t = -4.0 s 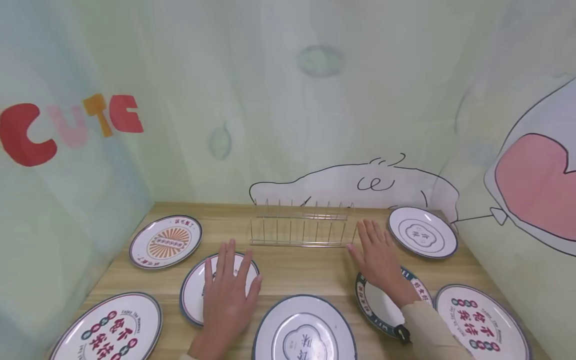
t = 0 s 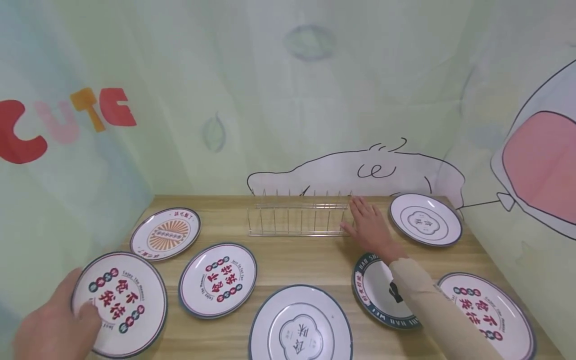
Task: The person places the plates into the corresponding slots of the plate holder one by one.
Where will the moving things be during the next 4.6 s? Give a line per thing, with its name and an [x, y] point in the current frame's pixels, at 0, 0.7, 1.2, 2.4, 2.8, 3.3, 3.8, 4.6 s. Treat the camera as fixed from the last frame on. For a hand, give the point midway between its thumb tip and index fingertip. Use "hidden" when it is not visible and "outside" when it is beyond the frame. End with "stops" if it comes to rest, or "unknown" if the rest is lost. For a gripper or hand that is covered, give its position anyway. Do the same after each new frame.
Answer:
white plate with red characters and colored circles: hidden [190, 248] [225, 225] [244, 215] [250, 210] [255, 203] stops

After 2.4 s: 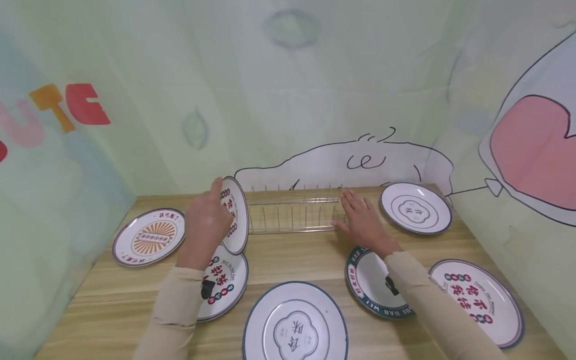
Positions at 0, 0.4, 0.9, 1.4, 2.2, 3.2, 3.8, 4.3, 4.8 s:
white plate with red characters and colored circles: [231, 215] [237, 209] [242, 202] stops
left hand: [210, 193] [219, 188] [226, 182] [226, 183] [225, 181] [180, 231] [173, 249] [177, 266] [179, 268]

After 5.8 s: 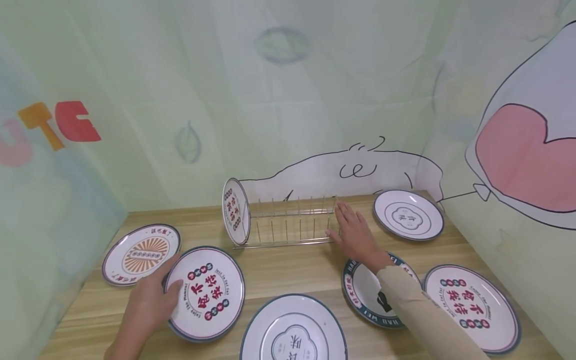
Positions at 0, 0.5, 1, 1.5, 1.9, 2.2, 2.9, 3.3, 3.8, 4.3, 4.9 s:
white plate with red characters and colored circles: [204, 294] [218, 293] [241, 278] [245, 263] [248, 249] [251, 240] [254, 221] [256, 214] stops
left hand: [173, 265] [197, 260] [221, 249] [226, 235] [232, 223] [236, 216] [241, 201] [245, 196] [246, 194] [245, 193] [241, 199]

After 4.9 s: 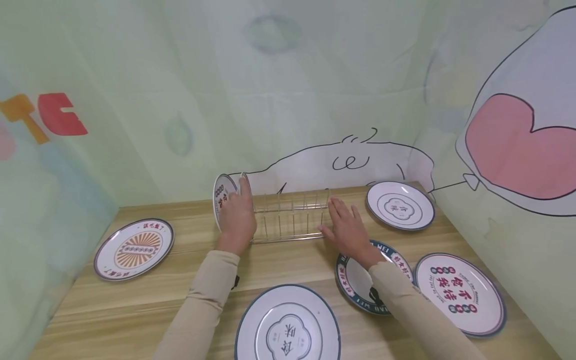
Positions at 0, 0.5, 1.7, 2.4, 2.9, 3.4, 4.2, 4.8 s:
left hand: [234, 193] [230, 196] [171, 212] [140, 249] [128, 260] [119, 263] [113, 264] [104, 269]

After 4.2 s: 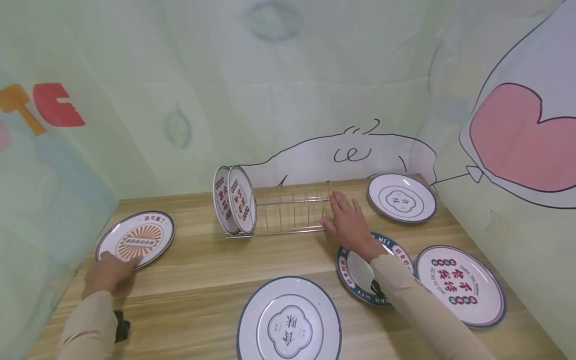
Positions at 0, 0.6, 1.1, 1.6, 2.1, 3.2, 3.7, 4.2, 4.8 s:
white plate with orange sunburst: [135, 241] [134, 244] [130, 240] [129, 242] [128, 245] [157, 267] [183, 281] [209, 288] [245, 281]
left hand: [115, 257] [105, 261] [92, 249] unknown

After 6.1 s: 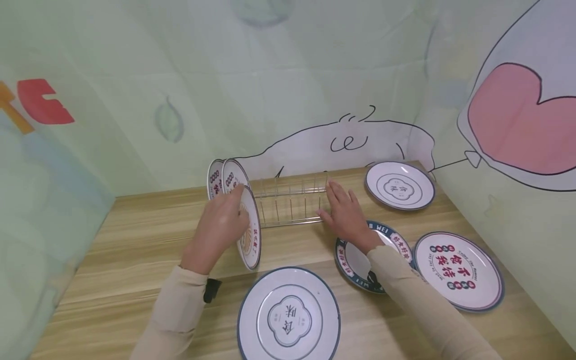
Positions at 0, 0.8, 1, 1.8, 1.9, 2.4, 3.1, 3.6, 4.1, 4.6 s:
white plate with orange sunburst: [247, 227] [252, 207] [253, 205] [254, 194] stops
left hand: [231, 197] [236, 181] [238, 180] [239, 174] [239, 174] [238, 175] [231, 177] [226, 176] [225, 167] [226, 170]

